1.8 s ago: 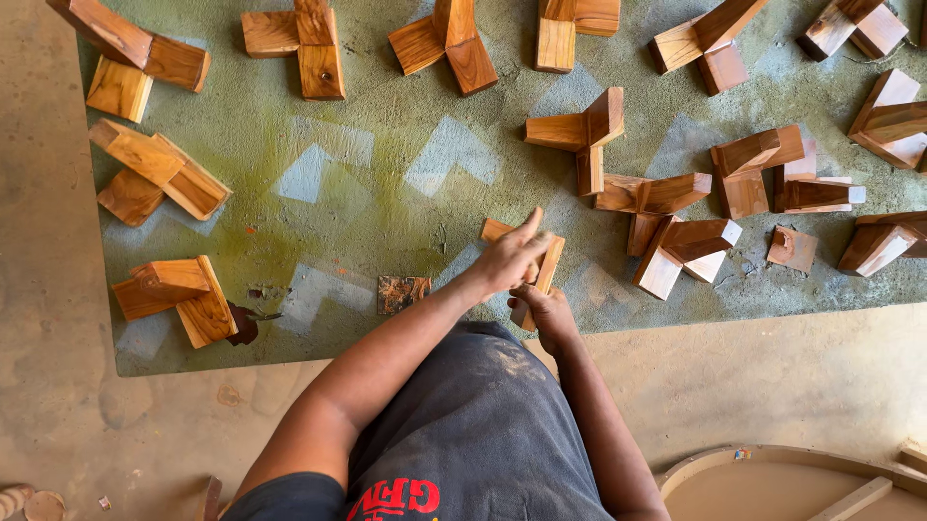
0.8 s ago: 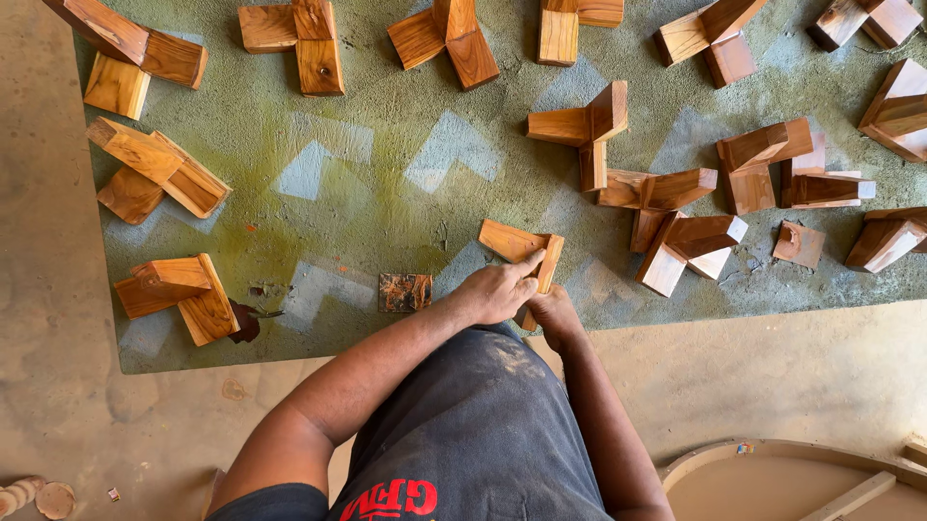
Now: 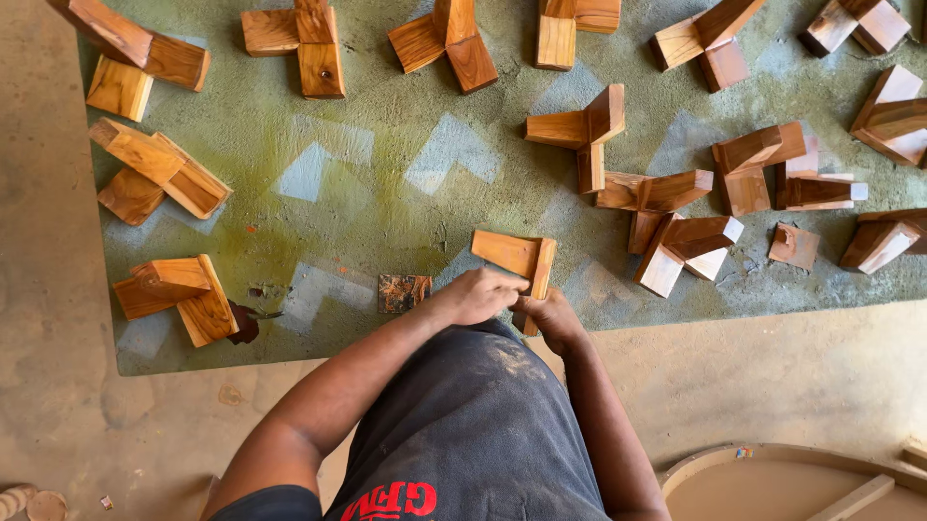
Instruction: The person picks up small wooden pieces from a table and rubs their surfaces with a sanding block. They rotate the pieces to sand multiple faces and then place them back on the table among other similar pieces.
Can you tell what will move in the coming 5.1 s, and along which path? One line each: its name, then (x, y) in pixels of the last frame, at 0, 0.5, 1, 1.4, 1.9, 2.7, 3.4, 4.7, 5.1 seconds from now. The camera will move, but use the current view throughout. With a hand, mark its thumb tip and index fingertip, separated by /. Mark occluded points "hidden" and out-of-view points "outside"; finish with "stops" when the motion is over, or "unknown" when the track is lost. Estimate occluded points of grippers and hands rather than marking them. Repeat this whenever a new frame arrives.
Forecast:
three-pronged wooden furniture leg: (527, 263) (536, 271) (547, 277) (547, 274) (552, 265) (557, 262) (539, 291) (578, 212) (573, 186)
left hand: (514, 291)/(533, 269) (504, 295)/(515, 268) (494, 293)/(501, 271) (502, 304)/(513, 281) (548, 307)/(578, 306) (540, 294)/(566, 296) (459, 275)/(467, 257) (451, 270)/(459, 249) (440, 285)/(445, 261)
right hand: (513, 298)/(511, 292) (578, 266)/(520, 281) (587, 271)/(519, 289) (584, 266)/(521, 282) (582, 266)/(533, 265) (578, 261)/(528, 260) (547, 297)/(535, 300) (576, 223)/(606, 208) (633, 263)/(649, 253)

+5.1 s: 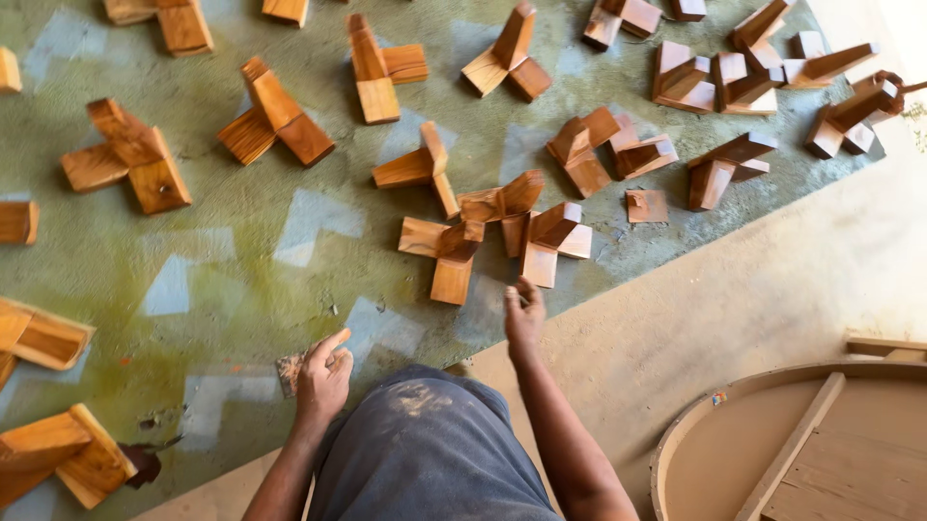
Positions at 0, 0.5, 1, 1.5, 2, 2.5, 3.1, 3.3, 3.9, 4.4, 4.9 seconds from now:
three-pronged wooden furniture leg: (58, 457) (58, 457) (58, 457) (58, 457) (58, 457) (58, 457) (58, 457) (58, 457) (58, 457) (58, 457) outside
square card with orange putty: (646, 207) (646, 207) (646, 207) (637, 180) (631, 174) (635, 168) (443, 270) (350, 319) (170, 267) (101, 279) (101, 279)
left hand: (348, 351)/(347, 328) (396, 332)/(389, 311) (407, 289)/(401, 269) (462, 252)/(445, 236) (483, 237)/(464, 223) (468, 255)/(453, 243) (438, 318)/(390, 277) (344, 382)/(285, 351) (88, 441)/(101, 435) outside outside
right hand: (505, 274)/(520, 260) (586, 251)/(595, 242) (612, 211)/(618, 204) (631, 168)/(648, 129) (636, 186)/(641, 137) (644, 156)/(636, 157) (453, 254)/(442, 257) (353, 305)/(345, 304) (172, 251)/(176, 246) (100, 219)/(98, 175) outside

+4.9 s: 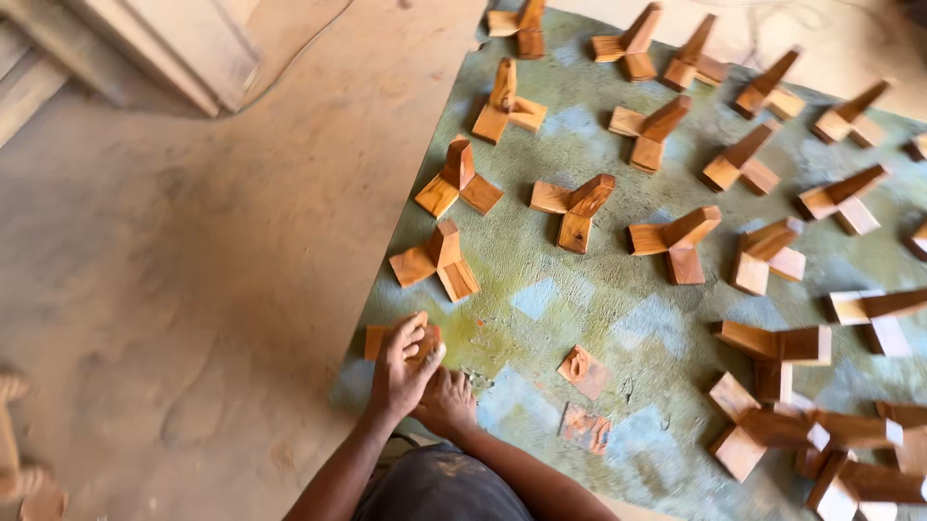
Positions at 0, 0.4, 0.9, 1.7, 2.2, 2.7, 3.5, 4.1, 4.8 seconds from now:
three-pronged wooden furniture leg: (410, 347) (412, 360) (468, 372) (485, 364) (482, 354) (482, 349) (483, 350) (481, 347) (475, 344)
left hand: (438, 348)/(418, 315) (373, 365)/(368, 333) (403, 364)/(404, 346) (481, 365)/(481, 339) (473, 361)/(481, 326) (476, 376)/(483, 335) (487, 369)/(490, 342) (411, 333)/(442, 320) (408, 326)/(435, 318)
right hand: (398, 406)/(439, 364) (394, 400)/(432, 365) (464, 395)/(470, 343) (520, 291)/(500, 288) (498, 278)/(492, 288) stops

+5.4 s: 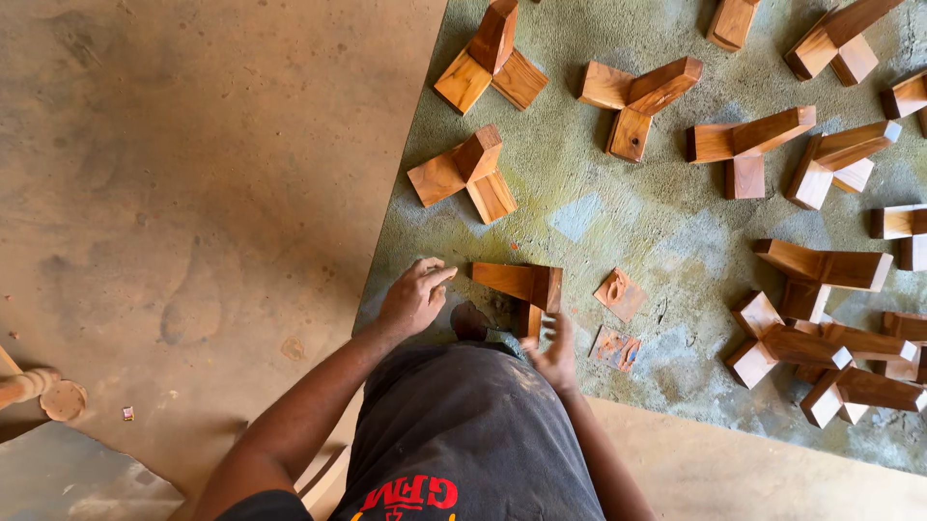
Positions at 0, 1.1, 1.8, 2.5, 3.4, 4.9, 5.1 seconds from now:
three-pronged wooden furniture leg: (529, 287) (554, 275) stops
left hand: (441, 289)/(452, 270) (558, 292)/(570, 259) (551, 297)/(558, 259) (538, 322)/(553, 284) (529, 331)/(553, 294) (541, 307)/(558, 263) (549, 305)/(573, 259)
right hand: (515, 329)/(549, 296) (581, 258)/(576, 256) (583, 258)/(577, 255) stops

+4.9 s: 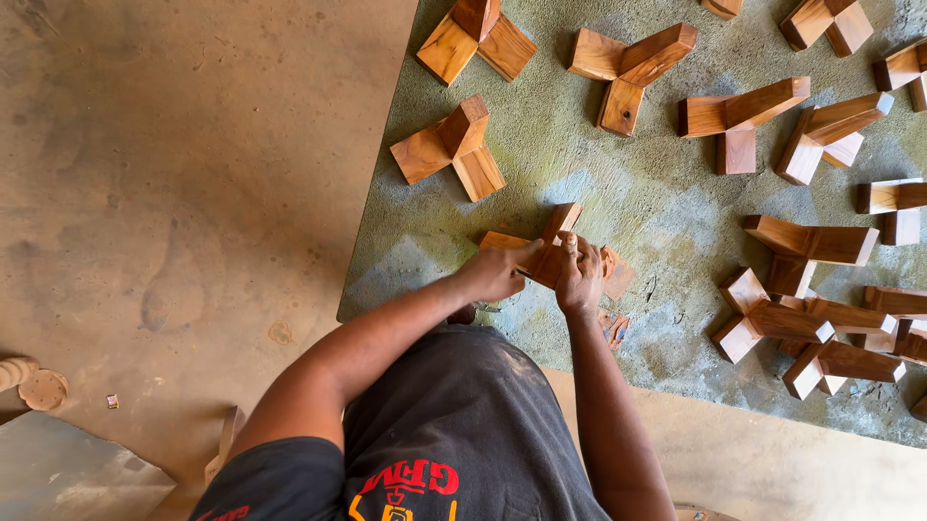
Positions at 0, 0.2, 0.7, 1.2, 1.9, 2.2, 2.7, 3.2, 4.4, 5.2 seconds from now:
left hand: (526, 280)/(543, 236) (534, 278)/(559, 231) (502, 312)/(527, 280) (492, 299)/(503, 260) (528, 311)/(550, 268) (532, 316)/(552, 267) (544, 320)/(545, 254) (545, 321)/(555, 270) (514, 315)/(533, 275) (547, 310)/(557, 267)
right hand: (570, 234)/(561, 234) (571, 236)/(561, 234) (569, 232)/(562, 230) (543, 273)/(577, 232) (617, 223)/(582, 228) (613, 222)/(579, 228) (617, 224)/(583, 230) (617, 227)/(592, 229) (620, 222)/(584, 231) (614, 226)/(583, 231)

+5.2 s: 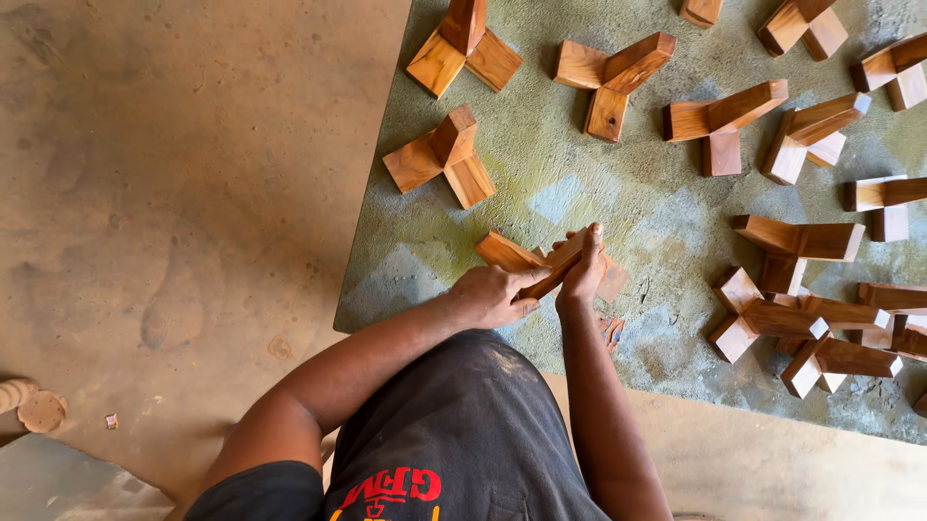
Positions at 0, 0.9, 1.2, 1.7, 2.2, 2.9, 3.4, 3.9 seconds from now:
left hand: (538, 308)/(547, 266) (514, 323)/(530, 294) (511, 326)/(533, 298) (516, 330)/(532, 303) (515, 327)/(531, 298) (497, 310)/(503, 282) (505, 306)/(507, 275) (521, 339)/(523, 269)
right hand: (599, 222)/(572, 230) (603, 219)/(572, 227) (603, 222)/(576, 231) (603, 221)/(572, 231) (602, 219)/(571, 230) (629, 251)/(590, 247) (600, 274)/(553, 260) (597, 279)/(548, 260)

